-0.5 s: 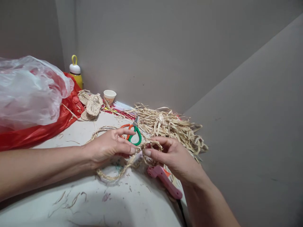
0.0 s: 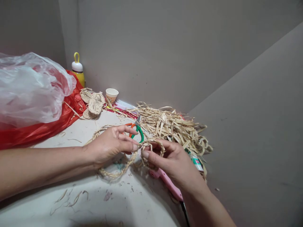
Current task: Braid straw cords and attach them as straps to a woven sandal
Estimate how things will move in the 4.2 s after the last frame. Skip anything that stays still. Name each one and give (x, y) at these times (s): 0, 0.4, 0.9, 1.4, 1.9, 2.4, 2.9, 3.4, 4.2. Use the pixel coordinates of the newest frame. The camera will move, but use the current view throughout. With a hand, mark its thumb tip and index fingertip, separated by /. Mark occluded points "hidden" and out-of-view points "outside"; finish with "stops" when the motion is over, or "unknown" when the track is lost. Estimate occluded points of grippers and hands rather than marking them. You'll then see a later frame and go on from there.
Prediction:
left hand: (141, 148)/(138, 135) (141, 147)/(138, 135) (141, 147)/(137, 135) (141, 148)/(140, 142) (143, 151)/(144, 146) (143, 148)/(138, 144) (139, 144)/(135, 140) (137, 146)/(136, 138) (137, 148)/(141, 142)
right hand: (142, 151)/(149, 158) (139, 152)/(146, 153) (144, 144)/(147, 147) (144, 142)/(149, 147) (145, 142)/(149, 148) (140, 146)/(144, 148) (167, 134)/(169, 137) (143, 150)/(142, 138) (149, 141)/(145, 144)

